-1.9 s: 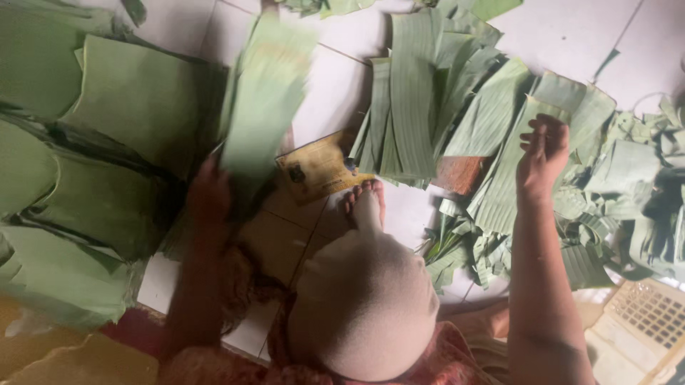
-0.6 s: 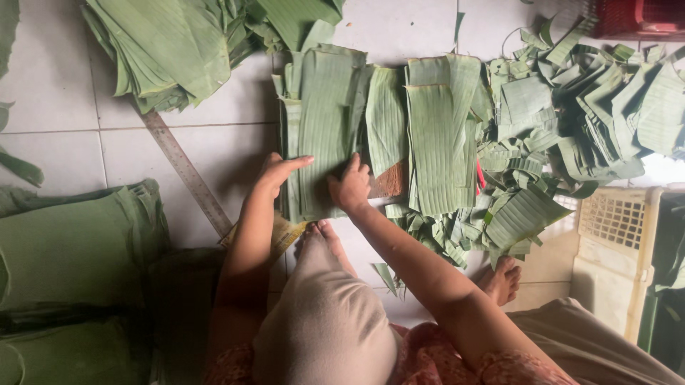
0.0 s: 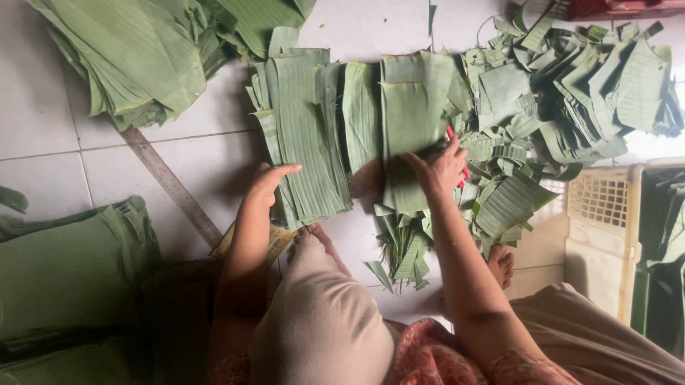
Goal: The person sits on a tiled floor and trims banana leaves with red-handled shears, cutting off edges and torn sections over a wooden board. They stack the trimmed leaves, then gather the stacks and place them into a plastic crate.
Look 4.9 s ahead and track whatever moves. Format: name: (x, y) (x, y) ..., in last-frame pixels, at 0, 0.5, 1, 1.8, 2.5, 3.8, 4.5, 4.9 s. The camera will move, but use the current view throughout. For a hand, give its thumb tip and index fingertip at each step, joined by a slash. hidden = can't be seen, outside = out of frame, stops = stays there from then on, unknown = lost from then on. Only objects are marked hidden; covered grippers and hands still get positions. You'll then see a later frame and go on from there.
stack of banana leaf strips: (415, 128) (370, 137) (360, 117) (317, 144) (320, 139) (392, 70) (394, 98) (416, 108)
single banana leaf piece: (362, 112) hidden hidden (377, 107) (323, 148) hidden hidden hidden
left hand: (299, 166)/(284, 166) (298, 171)/(295, 166) (308, 169)/(291, 164) (312, 167)/(299, 165) (291, 154)/(310, 158) (354, 140)/(349, 106) (382, 145)/(351, 125) (382, 152)/(372, 118)
right hand: (408, 156)/(457, 137) (374, 164)/(415, 131) (372, 167)/(378, 140) (368, 128)/(399, 100) (341, 174)/(363, 142) (392, 146)/(417, 95) (387, 143)/(403, 125) (387, 157)/(393, 130)

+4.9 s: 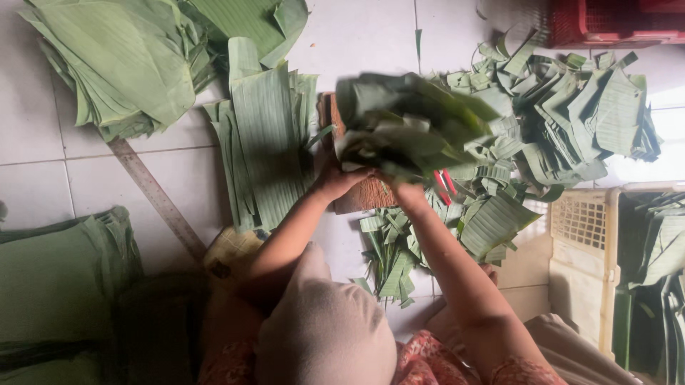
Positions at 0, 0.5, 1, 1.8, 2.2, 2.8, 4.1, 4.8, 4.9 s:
stack of banana leaf strips: (405, 126) (375, 116) (365, 127) (332, 177) (319, 168) (321, 156) (310, 164) (304, 169) (303, 169)
red-handled cutter: (444, 184) (444, 184) (444, 184) (444, 184) (450, 179) (458, 173) (399, 161) (398, 162) (410, 192)
left hand: (370, 168)/(361, 135) (365, 168)/(349, 152) (341, 159)/(344, 147) (323, 176)/(328, 167) (357, 174)/(370, 157) (355, 167)/(376, 140) (375, 168)/(372, 133) stops
right hand: (376, 173)/(383, 146) (371, 182)/(387, 160) (370, 177)/(375, 150) (378, 143)/(365, 140) (413, 143)/(417, 130) (438, 175)/(437, 174) (383, 169)/(395, 168) (382, 181)/(392, 175) (390, 209)/(397, 203)

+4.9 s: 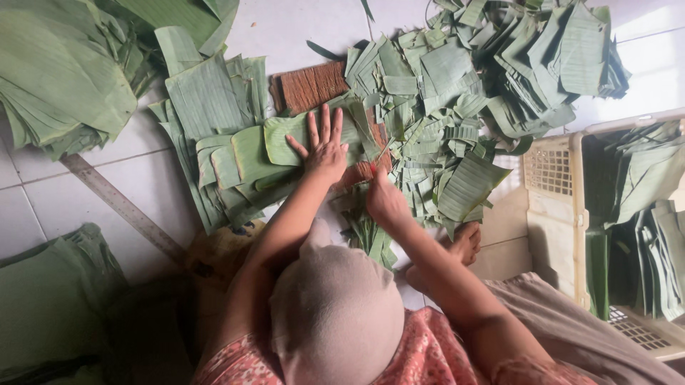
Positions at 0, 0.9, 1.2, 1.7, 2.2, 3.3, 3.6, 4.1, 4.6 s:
red-handled cutter: (379, 166) (360, 124) (357, 117) (371, 143) (361, 127) (395, 148) (380, 122) (360, 121) (368, 113)
right hand: (370, 183)/(376, 176) (357, 135)/(368, 132) (354, 130)/(366, 126) (370, 162)/(380, 157) (354, 141)/(364, 131) (384, 160)/(390, 157) (375, 135)/(385, 131) (358, 129)/(368, 123) (370, 121)/(377, 117)

